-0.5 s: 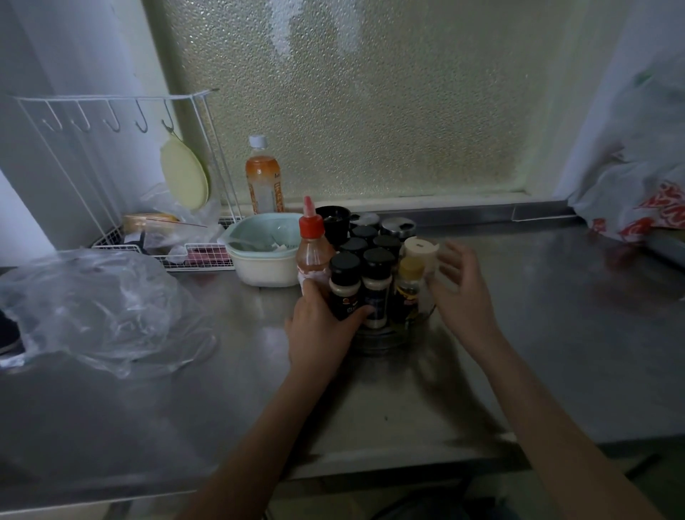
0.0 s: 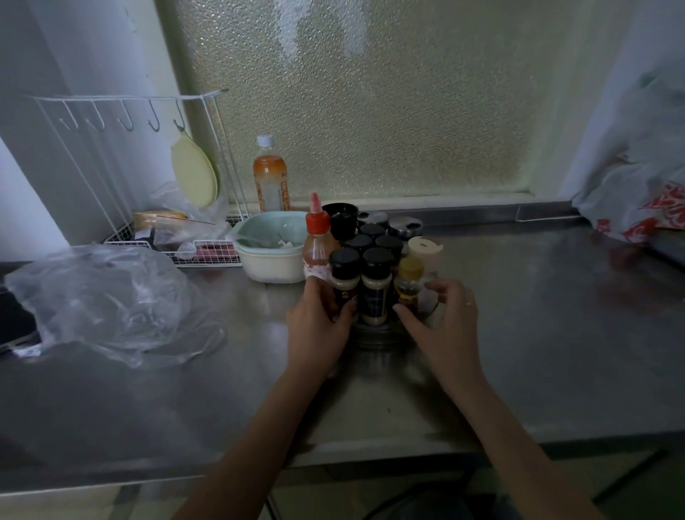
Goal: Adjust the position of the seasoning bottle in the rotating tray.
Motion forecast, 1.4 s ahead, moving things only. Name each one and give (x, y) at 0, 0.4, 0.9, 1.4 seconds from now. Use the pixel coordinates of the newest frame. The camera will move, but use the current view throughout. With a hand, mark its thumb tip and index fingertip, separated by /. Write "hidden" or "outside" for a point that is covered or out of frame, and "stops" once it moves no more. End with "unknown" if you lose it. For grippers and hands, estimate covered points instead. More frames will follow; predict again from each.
round rotating tray of seasoning bottles: (375, 317) (375, 317) (376, 314) (384, 273)
left hand: (351, 301)/(331, 301) (349, 306)/(334, 317) (380, 329)/(364, 327) (381, 286)/(366, 288)
right hand: (397, 307)/(425, 288) (393, 297)/(419, 294) (390, 338)/(405, 330) (396, 289)/(411, 282)

